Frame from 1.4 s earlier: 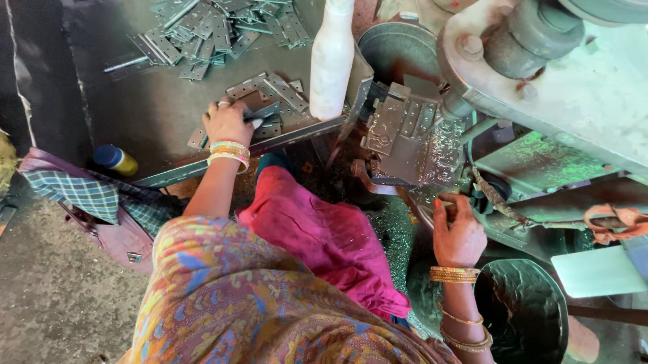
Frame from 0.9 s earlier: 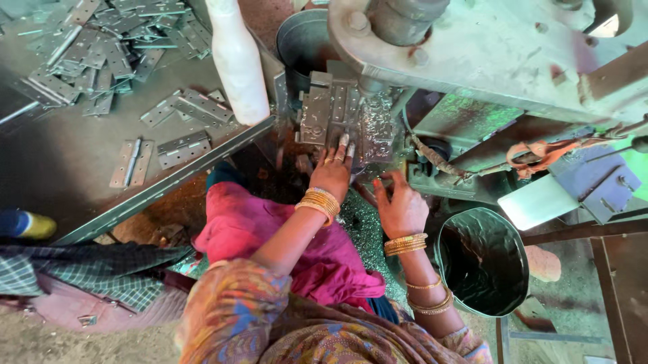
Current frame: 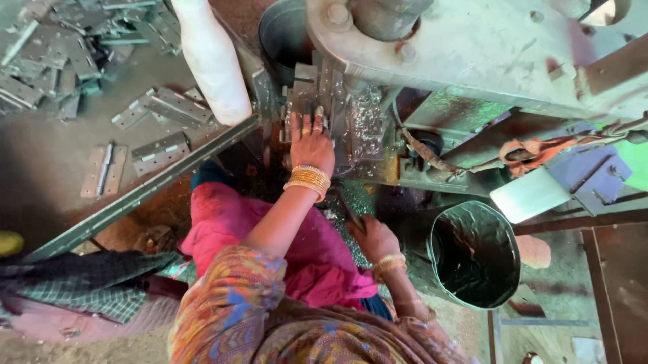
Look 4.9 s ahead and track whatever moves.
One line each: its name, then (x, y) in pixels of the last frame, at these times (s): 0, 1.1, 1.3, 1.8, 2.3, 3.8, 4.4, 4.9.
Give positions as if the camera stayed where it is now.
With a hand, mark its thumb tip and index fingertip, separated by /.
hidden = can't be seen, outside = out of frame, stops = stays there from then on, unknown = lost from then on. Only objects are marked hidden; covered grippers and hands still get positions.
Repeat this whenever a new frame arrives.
steel butt hinge: (320, 119) (324, 110) (323, 106) (337, 127) (326, 146) (325, 110) (333, 96) (332, 95)
bent metal press lever: (347, 209) (348, 203) (346, 213) (349, 192) (341, 186) (348, 214) (352, 199) (354, 191)
left hand: (326, 138)/(322, 129) (327, 124)/(323, 121) (327, 123)/(325, 117) (339, 143)/(337, 120) (318, 155)/(320, 138) (323, 139)/(325, 116) (331, 126)/(326, 121) (329, 123)/(325, 110)
right hand: (348, 227)/(361, 225) (350, 224)/(361, 226) (342, 233)/(354, 232) (360, 185)/(368, 179) (353, 194)/(364, 187) (345, 226)/(356, 227) (351, 217)/(363, 215) (355, 209)/(368, 207)

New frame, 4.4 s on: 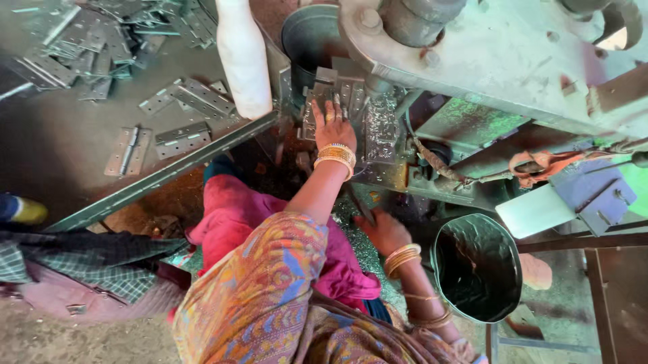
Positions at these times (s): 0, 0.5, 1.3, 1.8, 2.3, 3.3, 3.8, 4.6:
steel butt hinge: (183, 140) (183, 140) (194, 133) (191, 135) (308, 117) (337, 123) (337, 116) (336, 151)
bent metal press lever: (359, 203) (362, 195) (362, 190) (360, 188) (356, 191) (351, 209) (352, 218) (355, 196)
left hand: (344, 130)/(340, 125) (343, 127)/(340, 115) (202, 143)/(196, 114) (197, 144)/(179, 137) (300, 142)/(300, 130) (345, 145)/(337, 130) (337, 137)/(338, 123) (332, 167)/(332, 150)
right hand: (357, 220)/(368, 220) (361, 213)/(374, 213) (385, 185)/(391, 180) (382, 187)/(389, 180) (374, 190)/(383, 187) (350, 225)/(361, 230) (350, 229)/(364, 230) (368, 193)/(377, 185)

